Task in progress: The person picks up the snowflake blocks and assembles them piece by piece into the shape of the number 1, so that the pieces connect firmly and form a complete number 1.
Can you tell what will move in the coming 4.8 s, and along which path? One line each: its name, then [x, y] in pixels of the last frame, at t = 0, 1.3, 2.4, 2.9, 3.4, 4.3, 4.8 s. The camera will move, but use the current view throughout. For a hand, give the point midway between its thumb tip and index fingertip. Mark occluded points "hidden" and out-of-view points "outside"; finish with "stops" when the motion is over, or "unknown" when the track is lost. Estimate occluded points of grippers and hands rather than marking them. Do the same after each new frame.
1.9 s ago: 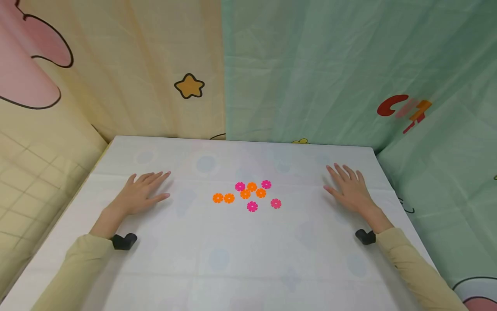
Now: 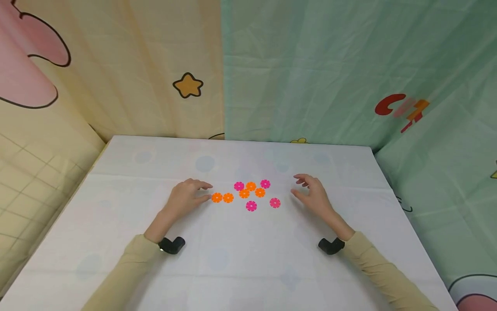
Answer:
orange snowflake block: [217, 198] [217, 198] [218, 196] [217, 196] [218, 196] [219, 195] [228, 188]
pink snowflake block: [275, 203] [275, 203] [275, 203] [275, 202] [275, 202] [276, 202] [270, 194]
left hand: [208, 193] [215, 197] [215, 198] [216, 199] [216, 198] [218, 196] [224, 190]
right hand: [292, 185] [275, 201] [273, 204] [274, 204] [274, 203] [275, 202] [269, 195]

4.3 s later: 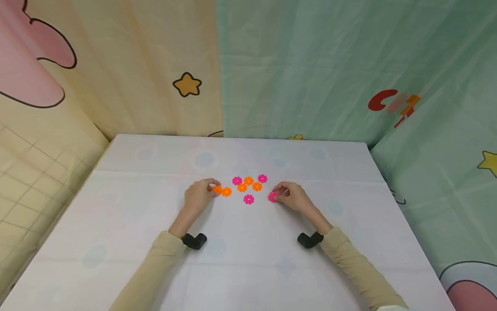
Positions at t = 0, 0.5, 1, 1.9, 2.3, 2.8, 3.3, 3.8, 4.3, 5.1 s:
orange snowflake block: [217, 189] [225, 182] [238, 174] [246, 171] [246, 171] [248, 172] [250, 171] [247, 173] [238, 170] [215, 173]
pink snowflake block: [273, 196] [267, 188] [259, 177] [255, 171] [255, 170] [255, 172] [256, 172] [253, 171] [244, 167] [218, 165]
left hand: [216, 190] [222, 184] [234, 175] [243, 173] [242, 174] [245, 174] [247, 174] [245, 173] [241, 171] [216, 170]
right hand: [272, 196] [266, 189] [258, 176] [256, 170] [256, 170] [257, 172] [257, 174] [255, 169] [253, 168] [248, 183]

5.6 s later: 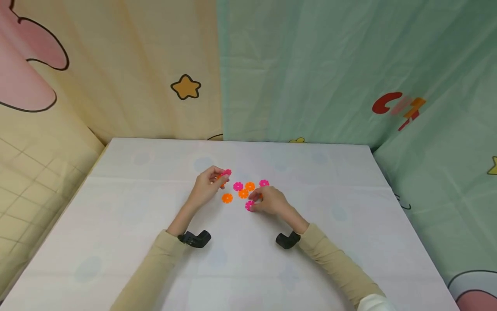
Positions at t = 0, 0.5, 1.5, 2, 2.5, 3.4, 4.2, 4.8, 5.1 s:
pink snowflake block: [227, 173] [231, 171] [247, 174] [250, 174] [249, 175] [246, 175] [239, 173] [228, 178] [217, 177]
magenta snowflake block: [250, 206] [252, 205] [261, 171] [257, 171] [256, 172] [254, 173] [249, 173] [237, 174] [226, 172]
left hand: [225, 176] [230, 174] [246, 176] [248, 178] [249, 178] [245, 178] [242, 176] [232, 177] [223, 176]
right hand: [247, 206] [251, 203] [261, 169] [258, 167] [256, 168] [253, 171] [248, 168] [243, 169] [243, 174]

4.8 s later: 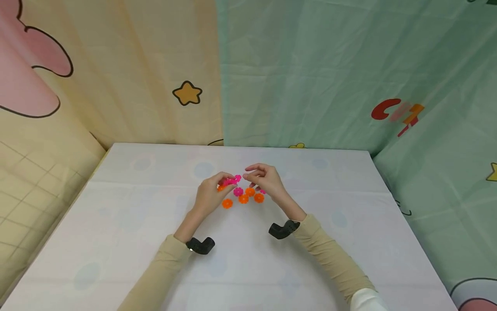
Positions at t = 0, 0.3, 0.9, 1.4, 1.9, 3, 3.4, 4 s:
orange snowflake block: [221, 187] [216, 187] [206, 187] [201, 189] hidden [216, 194] [217, 193] [226, 197]
pink snowflake block: [228, 182] [218, 182] [211, 181] [206, 182] [210, 180] [216, 185] [218, 186] hidden
magenta snowflake block: [237, 179] [226, 177] [219, 177] [215, 177] [218, 176] [222, 179] [224, 179] [233, 182]
orange snowflake block: [228, 204] [228, 204] [228, 204] [228, 204] [227, 203] [233, 203] [242, 193] [247, 184]
left hand: [232, 182] [223, 181] [215, 180] [211, 180] [213, 179] [218, 181] [221, 182] [230, 185]
right hand: [243, 173] [243, 178] [235, 188] [228, 196] [224, 203] [232, 202] [241, 192] [246, 183]

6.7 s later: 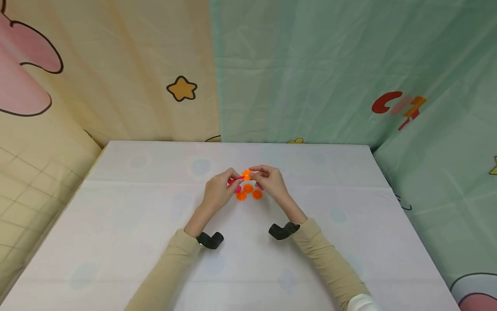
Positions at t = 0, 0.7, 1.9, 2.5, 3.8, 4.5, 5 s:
magenta snowflake block: [238, 180] [237, 180] [229, 177] [229, 176] [232, 178] [234, 179] hidden
orange snowflake block: [247, 175] [244, 175] [237, 172] [236, 172] [239, 175] [242, 177] [245, 176]
magenta snowflake block: [262, 186] [262, 186] [262, 186] [262, 186] [264, 188] [265, 178] [261, 172]
right hand: [248, 172] [247, 171] [266, 177] [264, 183] [262, 184] [264, 176] [260, 170]

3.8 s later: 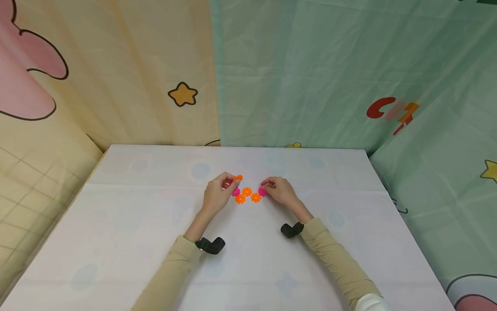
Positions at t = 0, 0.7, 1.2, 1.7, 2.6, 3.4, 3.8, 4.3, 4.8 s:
magenta snowflake block: [262, 191] [263, 181] [260, 175] [255, 174] [254, 172] [253, 174] [252, 175] [252, 177] [242, 174]
left hand: [236, 181] [239, 183] [242, 183] [245, 184] [246, 182] [245, 182] [245, 180] [248, 181] [237, 180]
right hand: [260, 187] [262, 179] [259, 173] [254, 171] [252, 170] [251, 172] [252, 171] [254, 172] [257, 178]

